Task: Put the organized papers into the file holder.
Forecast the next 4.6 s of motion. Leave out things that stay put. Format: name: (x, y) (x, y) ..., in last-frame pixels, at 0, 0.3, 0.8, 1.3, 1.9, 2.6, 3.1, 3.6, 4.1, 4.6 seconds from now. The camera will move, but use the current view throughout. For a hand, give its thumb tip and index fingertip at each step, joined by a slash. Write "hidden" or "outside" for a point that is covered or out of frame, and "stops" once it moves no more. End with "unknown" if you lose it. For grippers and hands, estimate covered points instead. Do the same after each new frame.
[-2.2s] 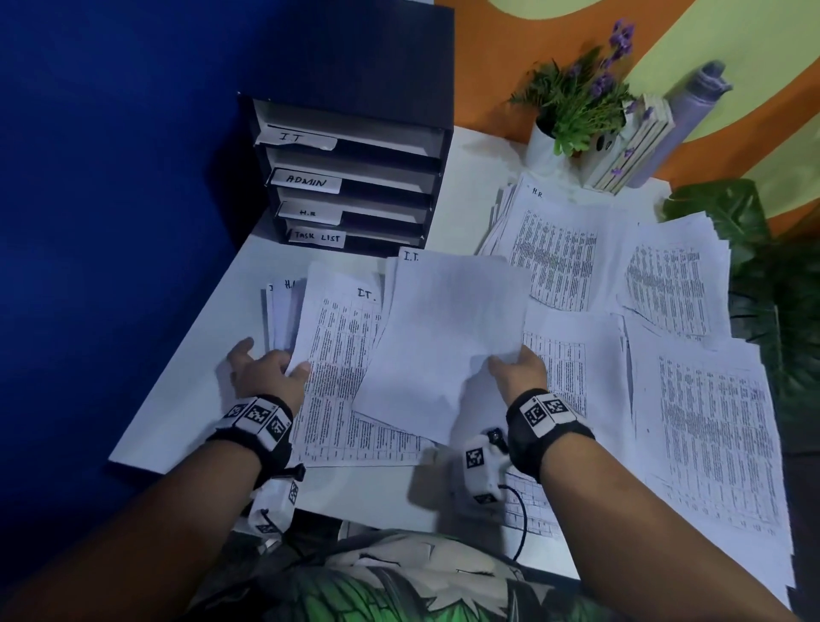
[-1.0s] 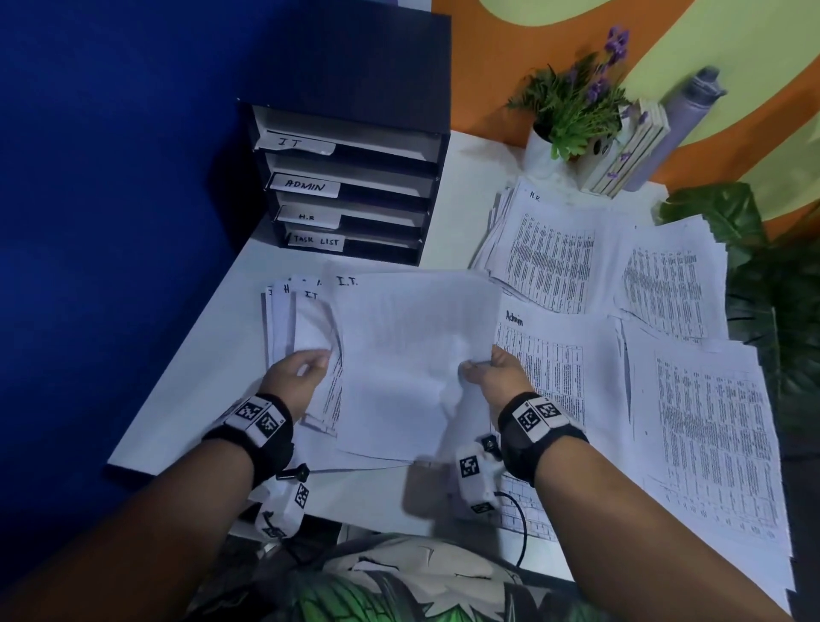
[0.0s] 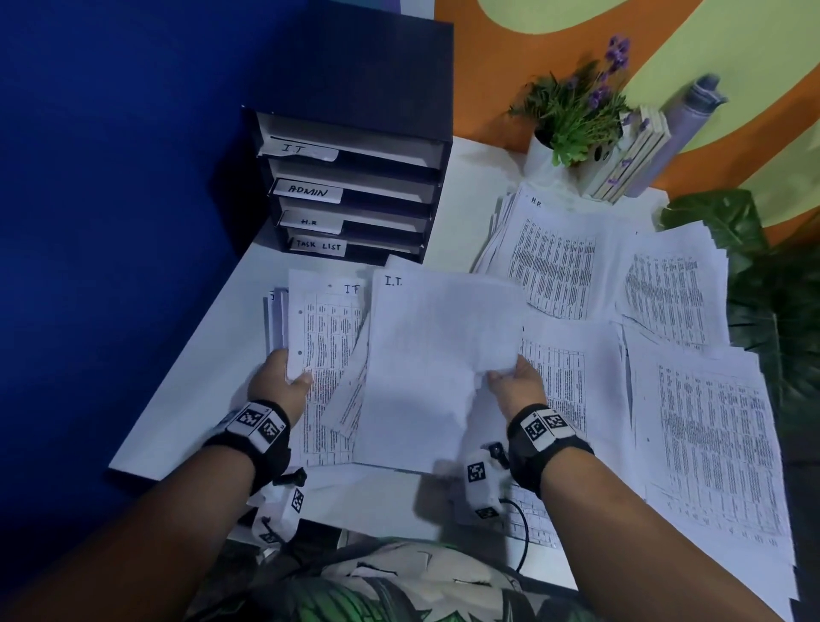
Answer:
blank-topped paper bundle marked I.T.: (438, 369) (416, 364) (417, 283) (420, 278) (471, 334) (536, 373) (689, 444) (716, 460) stops
printed paper stack marked I.T.: hidden hidden (407, 361) (407, 361) (407, 361) (407, 361) (407, 361) (407, 361) (404, 399) (383, 391)
left hand: (307, 371)/(292, 353) (323, 359)/(319, 298) (355, 286)/(346, 271) (379, 276)/(370, 258) (431, 331)/(431, 319) (502, 355)/(489, 336) (509, 380)/(498, 352) (386, 393)/(343, 354) (378, 442)/(367, 402) (317, 405)/(276, 357)
right hand: (488, 376)/(494, 363) (473, 365)/(475, 363) (494, 320)/(522, 275) (518, 348)/(517, 342) (641, 377)/(640, 359) (651, 400)/(651, 383) (789, 462)/(774, 435) (581, 384)/(566, 364) (432, 397)/(441, 391) (455, 385)/(455, 388)

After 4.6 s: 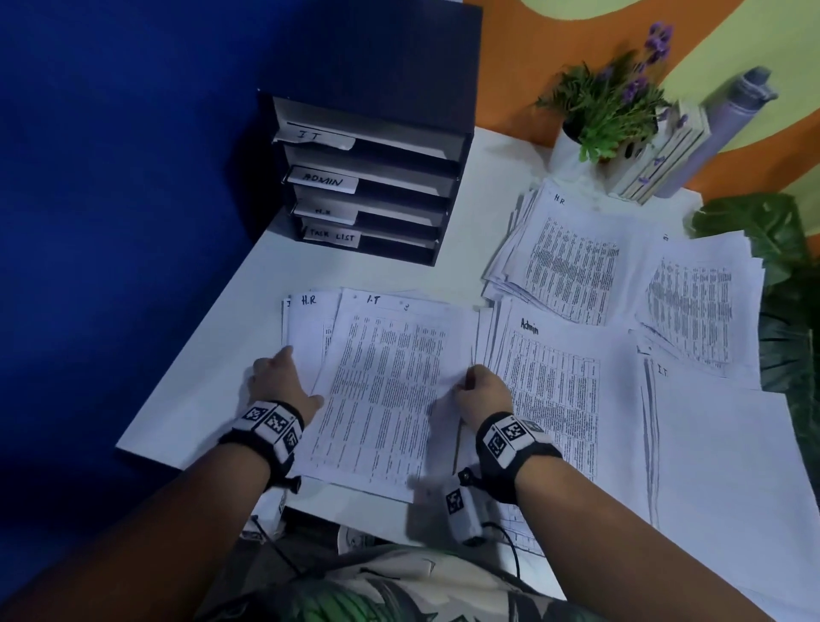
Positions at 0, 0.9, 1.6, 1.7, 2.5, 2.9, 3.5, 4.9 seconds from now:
printed paper stack marked I.T.: (387, 391) (406, 388) (391, 381) (385, 381) (410, 388) (370, 406) (426, 379) (450, 406)
printed sheets marked H.R.: (307, 331) (351, 317) hidden hidden (248, 383) (229, 380) stops
left hand: (322, 397)/(284, 347) (335, 376)/(330, 375) (294, 364)/(290, 343) (297, 362)/(293, 347) (181, 370)/(181, 344) (300, 397)/(307, 358) (341, 358)/(337, 338) (349, 385)/(359, 343)
right hand: (463, 386)/(462, 390) (479, 389)/(480, 388) (457, 366)/(466, 372) (449, 368)/(446, 364) (487, 374)/(513, 328) (438, 375)/(436, 375) (485, 363)/(499, 318) (512, 395)/(530, 377)

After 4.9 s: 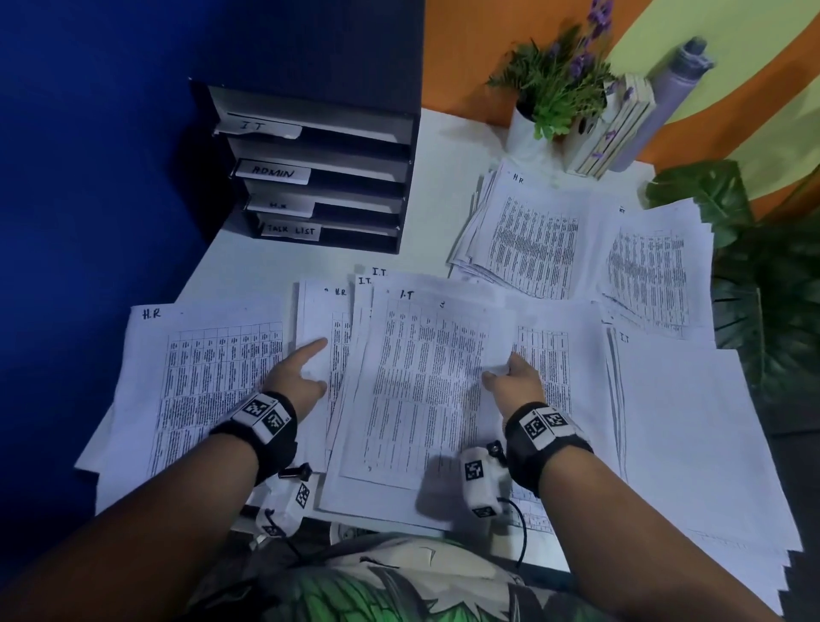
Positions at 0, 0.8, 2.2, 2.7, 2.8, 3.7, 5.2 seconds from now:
printed paper stack marked I.T.: (423, 391) (416, 396) (524, 357) (681, 407) (686, 408) (695, 430) (695, 430)
mixed H.R. and Admin sheets: (323, 327) (323, 327) (369, 358) (470, 316) (505, 339) (545, 414) (508, 328)
left hand: (320, 381)/(326, 337) (331, 376)/(318, 375) (298, 351)/(318, 327) (375, 312)/(382, 289) (400, 328)/(408, 307) (433, 381)/(412, 337) (395, 331)/(380, 316)
right hand: (483, 375)/(500, 356) (486, 373)/(482, 365) (617, 348)/(611, 345) (791, 393)/(792, 392) (782, 390)/(803, 378) (568, 387)/(585, 389) (546, 356)/(538, 339)

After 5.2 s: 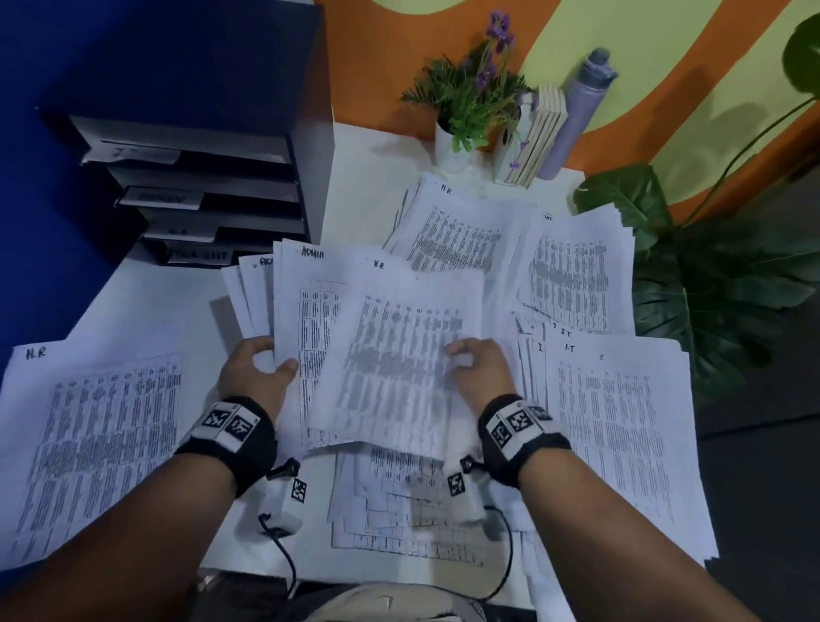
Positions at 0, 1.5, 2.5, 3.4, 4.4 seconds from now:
printed sheets marked H.R.: (92, 442) (92, 442) (92, 442) (96, 450) (348, 332)
thick paper stack marked Admin: (404, 500) (364, 406) (375, 405) (389, 440) (389, 440)
left hand: (293, 357)/(276, 342) (283, 396)/(243, 347) (270, 371)/(274, 349) (66, 455)/outside (287, 333)/(277, 322)
right hand: (455, 373)/(446, 356) (452, 372)/(456, 373) (454, 371)/(478, 323) (356, 393)/(355, 383) (425, 338)/(407, 338)

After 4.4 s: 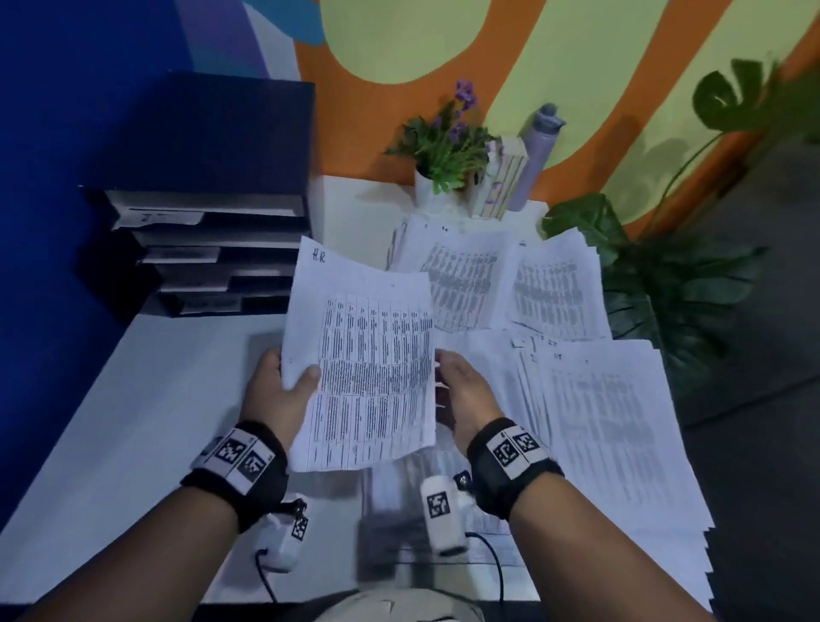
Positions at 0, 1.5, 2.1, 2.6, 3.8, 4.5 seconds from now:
printed sheets marked H.R.: (365, 359) (450, 265) stops
thick paper stack marked Admin: (442, 468) (464, 425) (462, 439) (394, 390) (268, 368) (268, 375)
left hand: (314, 364)/(303, 355) (408, 415)/(362, 411) (415, 435)/(380, 401) (333, 386)/(323, 346) (222, 310)/(203, 290) (197, 281)/(182, 260)
right hand: (437, 356)/(420, 358) (507, 354)/(498, 334) (492, 445)/(495, 375) (435, 396)/(458, 356) (386, 361)/(389, 312) (372, 358)/(383, 329)

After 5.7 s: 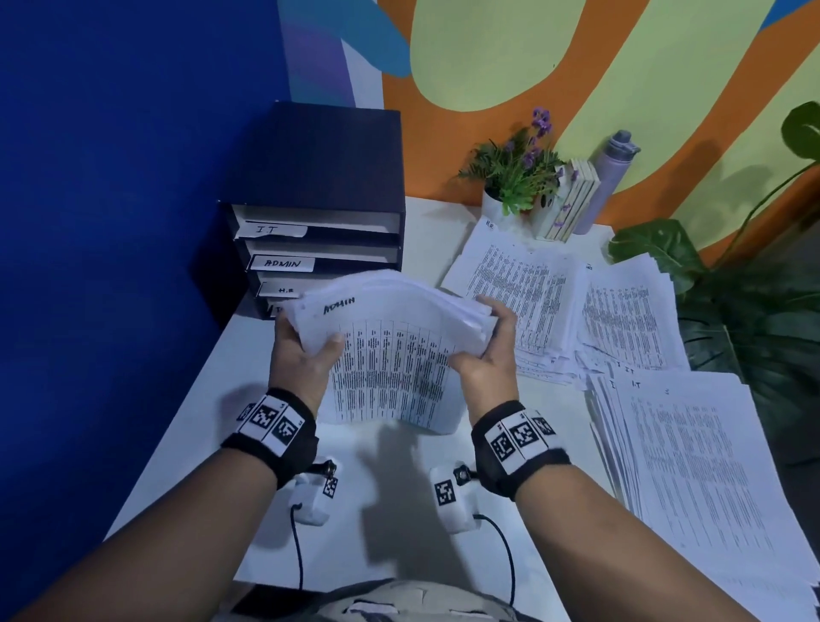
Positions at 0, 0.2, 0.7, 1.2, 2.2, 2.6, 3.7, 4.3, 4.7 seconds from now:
printed paper stack marked I.T.: (702, 475) (702, 475) (702, 475) (702, 475) (702, 475) (702, 475) (702, 475) (674, 479) (638, 489)
thick paper stack marked Admin: (391, 353) (390, 352) (387, 356) (330, 359) (332, 281) (333, 263) (334, 255) (334, 255) hidden
left hand: (340, 335)/(315, 299) (354, 331)/(315, 298) (334, 336)/(329, 320) (279, 364)/(270, 351) (277, 270)/(262, 267) (287, 265)/(282, 259) (372, 329)/(371, 310) (557, 441)/(551, 431) (615, 456)/(600, 448)
right hand: (455, 358)/(477, 298) (457, 326)/(463, 265) (445, 329)/(471, 287) (391, 309)/(382, 299) (386, 281)/(384, 270) (366, 276)/(372, 255) (547, 376)/(537, 362) (731, 465)/(771, 435) (712, 511)/(733, 477)

